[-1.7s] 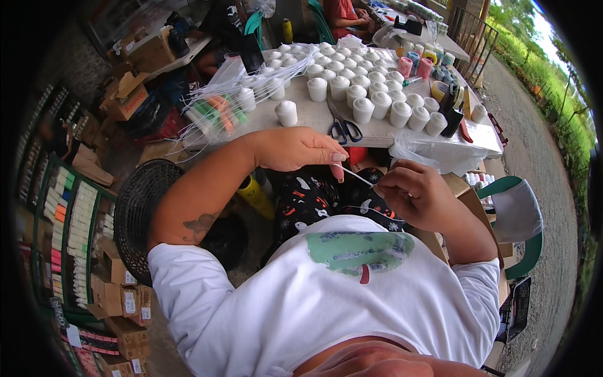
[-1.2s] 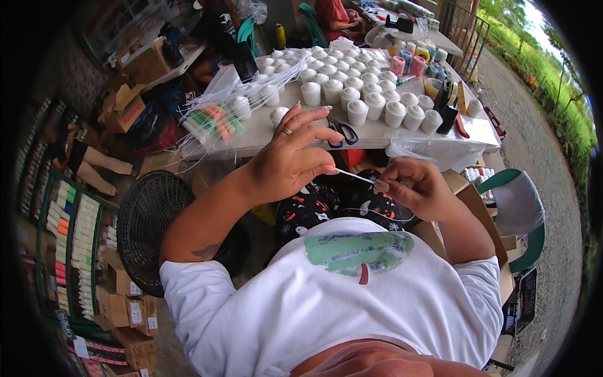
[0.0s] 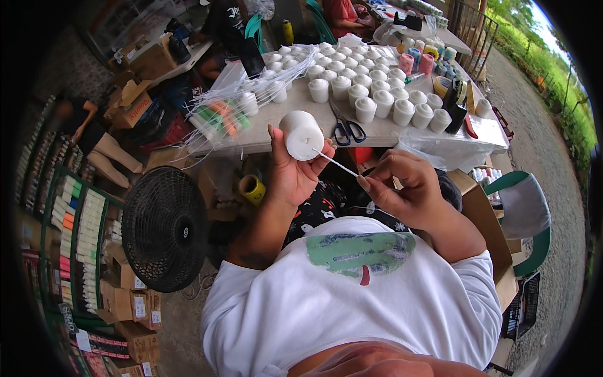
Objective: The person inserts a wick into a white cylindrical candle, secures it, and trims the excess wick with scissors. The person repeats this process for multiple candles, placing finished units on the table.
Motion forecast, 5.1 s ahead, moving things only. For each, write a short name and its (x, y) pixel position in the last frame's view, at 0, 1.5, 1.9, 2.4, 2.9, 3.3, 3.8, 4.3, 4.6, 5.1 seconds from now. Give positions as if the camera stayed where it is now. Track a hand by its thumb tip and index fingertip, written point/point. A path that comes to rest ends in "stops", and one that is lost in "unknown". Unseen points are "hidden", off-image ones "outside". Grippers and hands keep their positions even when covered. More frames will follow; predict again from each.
white cylindrical candle: (301, 135) (314, 143) (319, 146) (318, 149) (326, 153) (346, 157) (343, 160) (333, 156) (318, 152) (329, 155)
white wick string: (339, 165) (342, 163) (346, 165) (349, 164) (365, 170) (379, 174) (378, 174) (363, 161) stops
left hand: (263, 128)/(311, 125) (282, 150)/(311, 127) (295, 159)/(314, 128) (311, 165)/(305, 135) (343, 175)/(307, 133) (318, 149)/(329, 120) (293, 150)/(308, 121) (328, 167)/(318, 133) (315, 163)/(304, 130) (324, 171)/(314, 129)
right hand: (365, 187)/(374, 186) (352, 179)/(365, 177) (347, 179)/(354, 166) (357, 172)/(370, 159) (353, 177)/(363, 147) (345, 184)/(350, 131) (346, 183)/(350, 135) (344, 187)/(349, 125) (371, 182)/(373, 152) (371, 171)/(371, 161)

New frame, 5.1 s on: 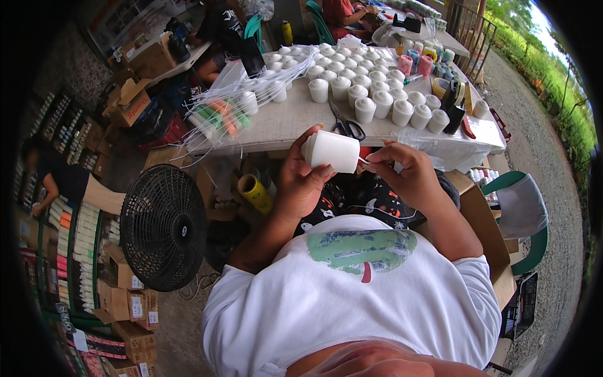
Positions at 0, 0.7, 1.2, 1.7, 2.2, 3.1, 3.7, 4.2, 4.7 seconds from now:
white cylindrical candle: (332, 152) (290, 140) (285, 108) (286, 111) (286, 111) (286, 111) (286, 111) (286, 111) (297, 131)
white wick string: (365, 161) (378, 143) (375, 147) (359, 183) (357, 183) (355, 197) (352, 191) (366, 155) (351, 158)
left hand: (326, 168)/(316, 127) (267, 130)/(282, 121) (300, 109)/(277, 89) (345, 188)/(347, 188) (338, 187)/(338, 182) (336, 201)/(342, 210) (331, 196)/(327, 190) (291, 119)/(272, 108) (268, 122)/(302, 122)
right hand: (372, 168)/(372, 159) (401, 160)/(401, 154) (397, 161)/(396, 154) (375, 188)/(374, 182) (375, 185)/(380, 191) (377, 202)/(377, 200) (379, 196)/(379, 195) (389, 169)/(393, 170) (381, 174)/(386, 172)

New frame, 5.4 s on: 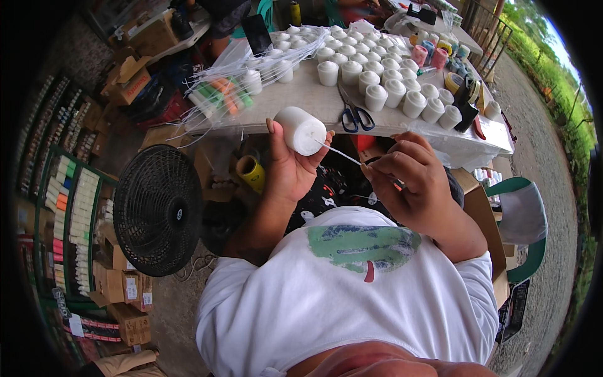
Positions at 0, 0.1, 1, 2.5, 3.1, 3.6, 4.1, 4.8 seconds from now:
white cylindrical candle: (301, 130) (301, 131) (317, 135) (322, 138) (325, 140) (325, 139) (322, 138) (321, 143)
white wick string: (340, 153) (340, 152) (345, 153) (351, 154) stops
left hand: (260, 124)/(304, 115) (260, 125)/(304, 115) (288, 138)/(317, 119) (308, 146)/(314, 121) (309, 147)/(321, 122) (308, 145)/(324, 121) (300, 143)/(320, 121) (298, 152)/(321, 126)
right hand: (369, 177)/(377, 172) (369, 177)/(376, 171) (359, 166)/(362, 156) (361, 167)/(366, 161) (361, 166)/(365, 160) (360, 163)/(367, 160) (356, 168)/(361, 156) (363, 170)/(364, 160)

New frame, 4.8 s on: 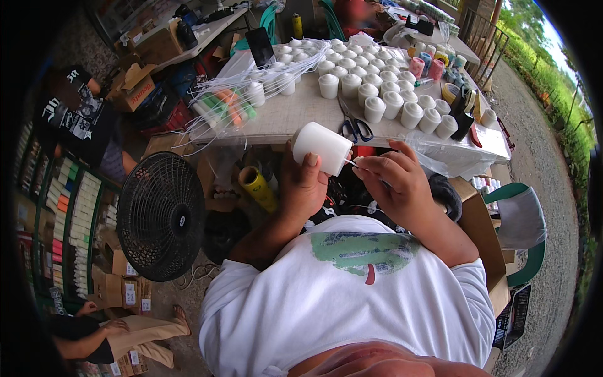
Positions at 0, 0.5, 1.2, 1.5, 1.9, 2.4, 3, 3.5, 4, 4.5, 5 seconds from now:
white cylindrical candle: (322, 148) (325, 146) (294, 132) (302, 102) (300, 98) (300, 98) (300, 98) (300, 98) (306, 105) (295, 123) (293, 123)
white wick string: (351, 162) (350, 160) (356, 146) (360, 140) (368, 158) (363, 183) (360, 191) (384, 136) (377, 130) (348, 148) (344, 150)
left hand: (301, 156)/(322, 133) (313, 152)/(318, 130) (265, 120)/(299, 116) (315, 109)/(295, 93) (350, 135)/(353, 121) (342, 185)/(340, 185) (335, 194)/(334, 193) (302, 115)/(285, 96) (282, 98)/(308, 102) (259, 118)/(310, 117) (255, 119)/(311, 118)
right hand: (361, 174)/(362, 165) (361, 172)/(361, 162) (384, 171)/(382, 164) (388, 164)/(386, 156) (392, 172)/(389, 167) (388, 188)/(384, 184) (387, 194)/(385, 192) (414, 155)/(413, 151) (405, 157)/(406, 154) (385, 176)/(384, 174) (381, 177)/(380, 176)

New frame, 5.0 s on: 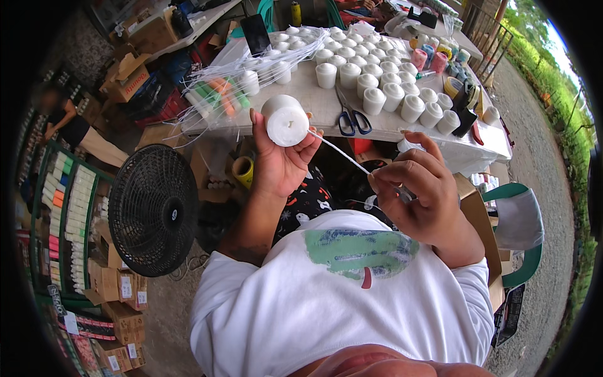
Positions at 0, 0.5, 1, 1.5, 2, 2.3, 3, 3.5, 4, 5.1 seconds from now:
white cylindrical candle: (285, 120) (290, 120) (295, 122) (297, 123) (301, 123) (303, 124) (311, 126) (312, 127) (316, 129) (324, 134)
left hand: (246, 115)/(307, 114) (248, 115)/(305, 112) (250, 120)/(306, 111) (252, 120)/(307, 111) (261, 124)/(299, 106) (267, 124)/(300, 106) (280, 128)/(308, 106) (284, 131)/(309, 106) (282, 131)/(311, 108) (310, 147)/(316, 111)
right hand: (381, 182)/(380, 182) (378, 182)/(378, 181) (375, 184)/(376, 181) (375, 185)/(377, 182) (372, 190)/(374, 182) (370, 187)/(369, 178) (367, 174)/(369, 165) (368, 172)/(370, 163) (368, 170)/(369, 162) (362, 160)/(361, 150)

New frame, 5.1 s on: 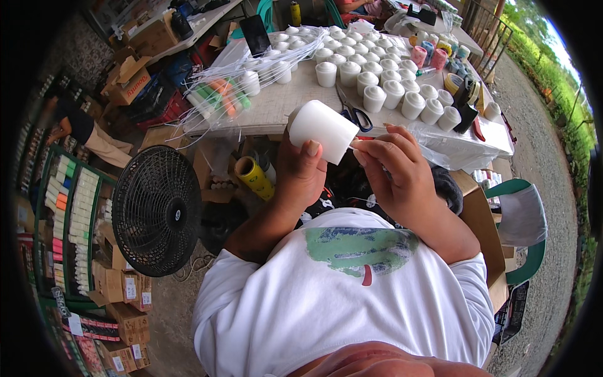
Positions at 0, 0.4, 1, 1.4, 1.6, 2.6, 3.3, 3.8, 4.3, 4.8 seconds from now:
white cylindrical candle: (323, 131) (339, 134) (369, 149) (402, 144) (410, 141) (335, 163) (340, 170) (343, 175) (337, 171) (331, 169)
white wick string: (352, 148) (294, 114) (299, 131) (290, 167) (290, 177) (294, 210) (367, 177) (364, 187) (362, 180) (359, 179)
left hand: (310, 144)/(315, 109) (341, 148)/(322, 109) (245, 118)/(261, 108) (218, 196)/(226, 195) (220, 222)/(226, 221) (343, 192)/(332, 121) (354, 189)/(348, 152) (354, 191)/(353, 154) (348, 186)/(346, 151) (341, 180)/(339, 147)
right hand: (362, 157)/(361, 147) (361, 167)/(368, 120) (370, 170)/(381, 134) (409, 164)/(416, 134) (417, 162)/(423, 130) (350, 175)/(339, 145) (386, 191)/(375, 182) (378, 200)/(370, 193) (380, 196)/(374, 187) (382, 197)/(377, 193)

